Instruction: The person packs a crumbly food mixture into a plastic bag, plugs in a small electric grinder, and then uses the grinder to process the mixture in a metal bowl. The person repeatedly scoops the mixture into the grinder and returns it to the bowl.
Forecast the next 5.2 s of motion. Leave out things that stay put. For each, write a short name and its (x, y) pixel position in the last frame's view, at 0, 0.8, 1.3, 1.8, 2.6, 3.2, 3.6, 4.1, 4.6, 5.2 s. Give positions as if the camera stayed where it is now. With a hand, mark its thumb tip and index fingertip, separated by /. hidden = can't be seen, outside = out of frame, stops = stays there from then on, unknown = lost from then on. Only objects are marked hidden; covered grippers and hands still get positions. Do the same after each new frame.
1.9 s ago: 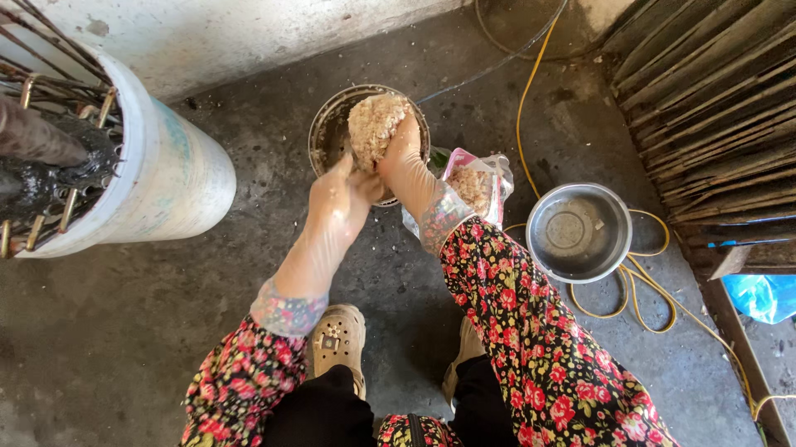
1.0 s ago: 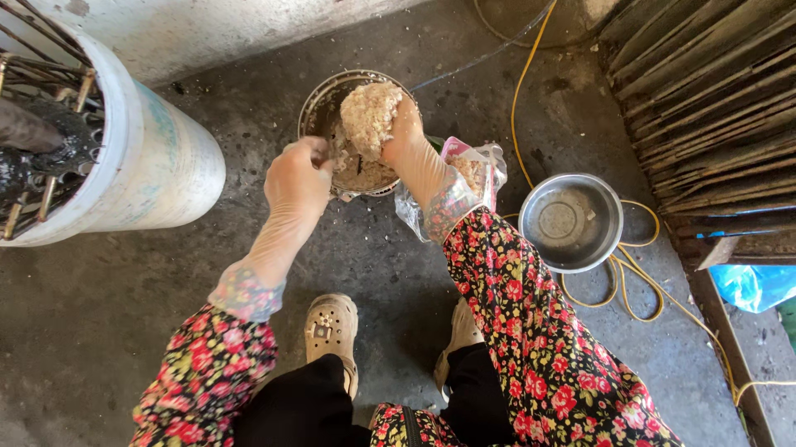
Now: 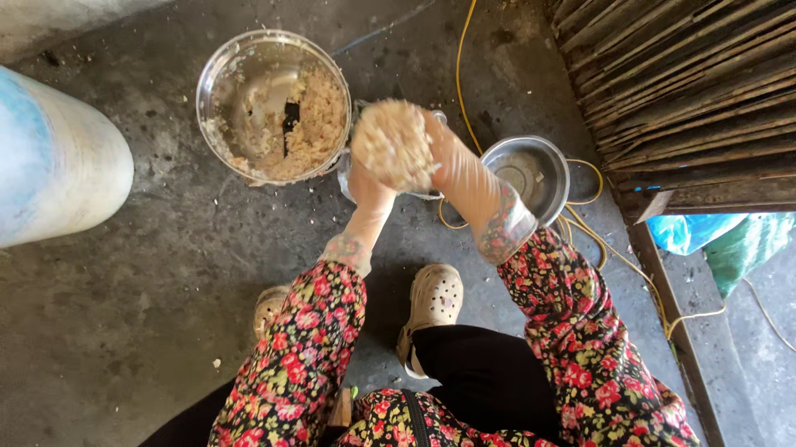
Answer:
clump of crumbly minced mixture: (393, 144) (402, 150) (410, 140) (405, 139) hidden hidden hidden hidden hidden hidden
left hand: (415, 136)/(380, 100) (383, 152)/(381, 121) (394, 144)/(389, 114) (385, 153)/(381, 113) (219, 90)/(231, 79) (218, 58)/(268, 84) (270, 98)/(265, 93) (284, 100)/(280, 115) outside unknown
right hand: (394, 97)/(375, 106) (393, 109)/(383, 115) (376, 147)/(374, 132) (375, 151)/(364, 127) (254, 86)/(266, 80) (255, 98)/(249, 79) (290, 102)/(265, 82) (256, 118)/(260, 112) unknown

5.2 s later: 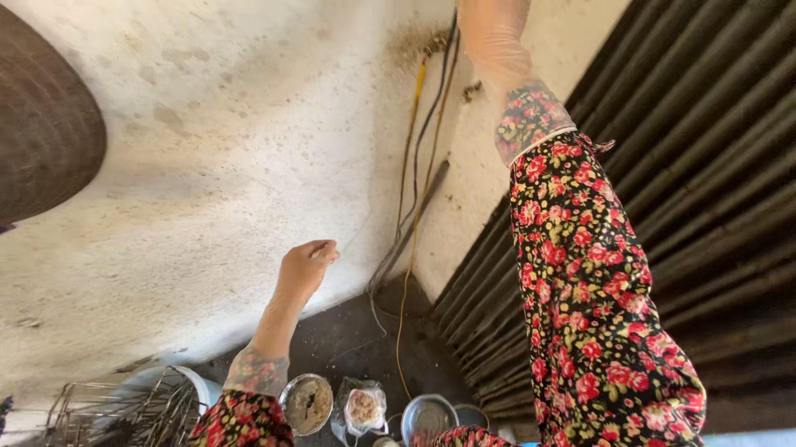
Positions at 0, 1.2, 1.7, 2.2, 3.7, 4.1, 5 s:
black grinder power cord with plug: (398, 236) (379, 289) (364, 280) (385, 269) (390, 244) (395, 242) (375, 251)
small plug on thin dark wire: (471, 92) (465, 95) (485, 78) outside outside outside hidden
left hand: (332, 246)/(332, 247) (385, 233)/(387, 234) (372, 233)/(374, 232) (391, 213)/(394, 213) (397, 181)/(401, 180) (412, 181)/(416, 180) (368, 180)/(372, 177)
right hand: (460, 13)/(470, 14) (445, 122)/(450, 105) (453, 95)/(454, 95) outside outside outside (442, 45)/(443, 29)

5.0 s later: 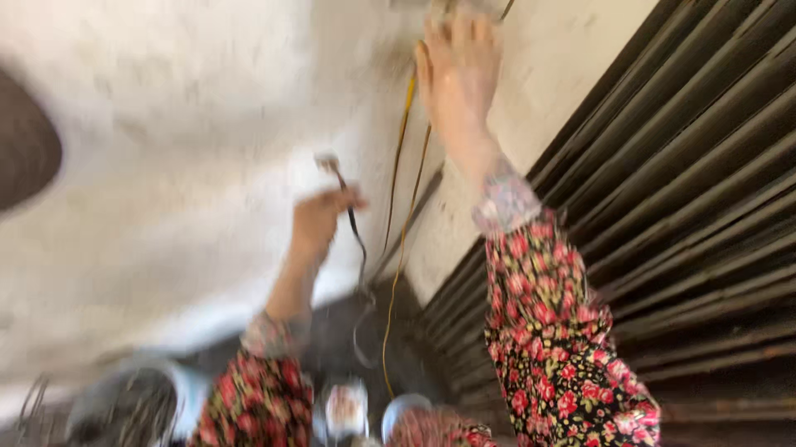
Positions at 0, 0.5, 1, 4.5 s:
black grinder power cord with plug: (362, 258) (316, 293) (383, 368) (344, 346)
right hand: (435, 56)/(436, 39) (325, 347)/(323, 338) (367, 393)/(365, 396) (375, 337)/(373, 336)

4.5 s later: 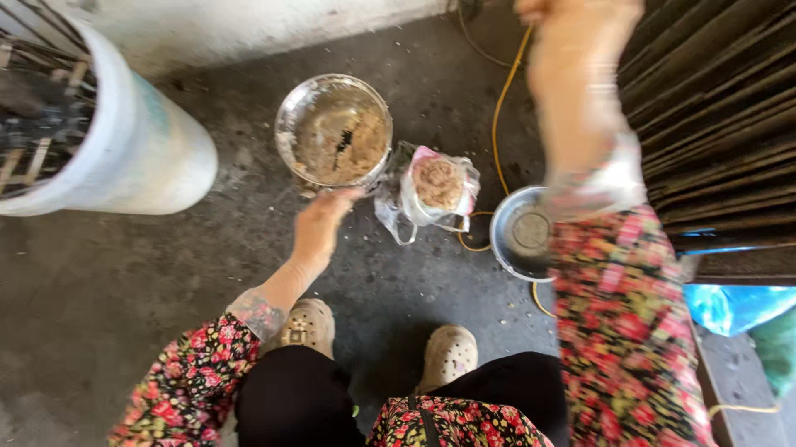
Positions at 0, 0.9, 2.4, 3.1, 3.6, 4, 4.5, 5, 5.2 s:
black grinder power cord with plug: (463, 19) (413, 89) (439, 221) (321, 222) (293, 250) (272, 220) (354, 64) (399, 136) (398, 137)
left hand: (342, 197)/(353, 194) (288, 150)/(280, 154) (414, 200)/(413, 184) (322, 177)/(330, 180) (318, 167)/(328, 176) (315, 169)/(324, 183) (288, 144)/(296, 148) (319, 204)/(330, 197) (345, 205)/(348, 201)
right hand: outside (465, 71)/(462, 69) (503, 214)/(507, 208) (346, 231)/(358, 239) (349, 295)/(345, 270) (353, 263)/(359, 260) (393, 75)/(401, 64) (406, 136)/(411, 136) (403, 136)/(405, 137)

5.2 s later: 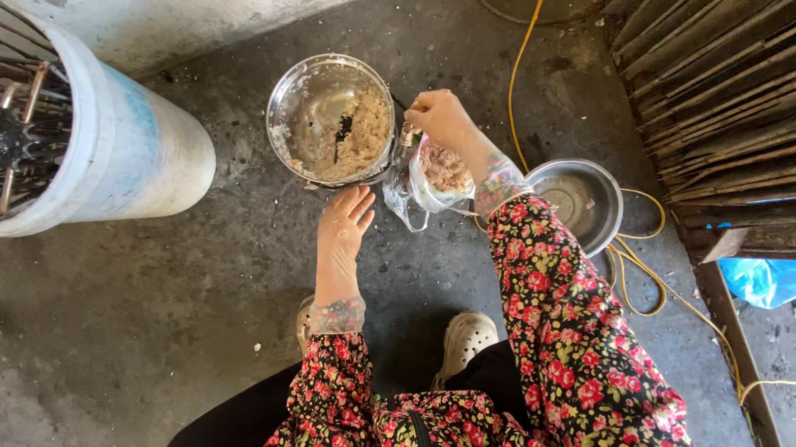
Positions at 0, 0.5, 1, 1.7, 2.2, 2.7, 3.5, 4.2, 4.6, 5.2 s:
black grinder power cord with plug: (403, 118) (394, 150) (394, 158) (385, 185) (366, 196) stops
left hand: (352, 193)/(355, 188) (358, 174)/(356, 174) (383, 173)/(378, 162) (398, 180)/(392, 172) (333, 186)/(320, 172) (294, 113)/(289, 113) (282, 90)/(294, 106) (293, 113)/(292, 106) (293, 109)/(296, 109) (290, 108)/(297, 106)
right hand: (409, 114)/(412, 115) (401, 122)/(404, 126) (393, 127)/(398, 122) (388, 173)/(399, 174) (433, 121)/(435, 128) (372, 108)/(366, 106) (295, 100)/(297, 78) (321, 182)/(318, 169) (377, 171)/(380, 108) (344, 165)/(385, 122)

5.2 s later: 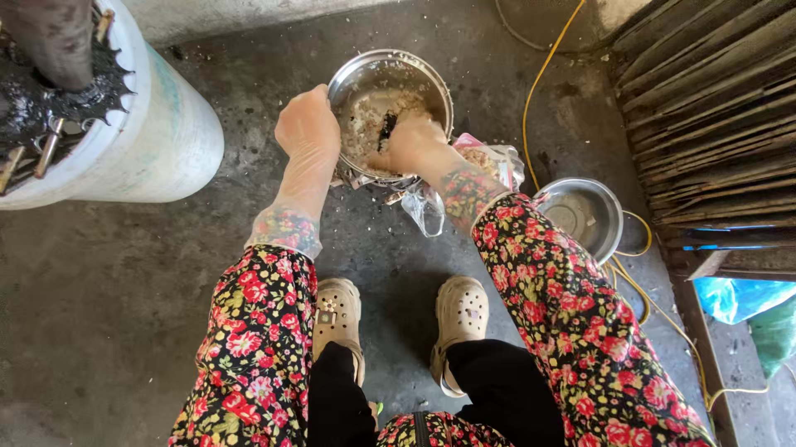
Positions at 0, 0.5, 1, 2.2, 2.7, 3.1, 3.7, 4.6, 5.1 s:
clump of crumbly minced mixture: hidden hidden (351, 139) (381, 117) (384, 111) (413, 91) (474, 159) (455, 172) hidden
left hand: (319, 100)/(325, 100) (325, 97)/(329, 88) (321, 108)/(314, 90) (345, 69)/(345, 66) (346, 94)/(350, 83) (351, 100)/(353, 79) (453, 229)/(451, 188) (443, 221)/(441, 192) (337, 97)/(333, 95)
right hand: (368, 164)/(410, 126) (351, 127)/(389, 122) (338, 114)/(335, 111) (385, 74)/(365, 79) (391, 73)/(376, 73) (429, 48)/(408, 55) (482, 133)/(463, 133) (463, 168)/(455, 158) (419, 114)/(415, 106)

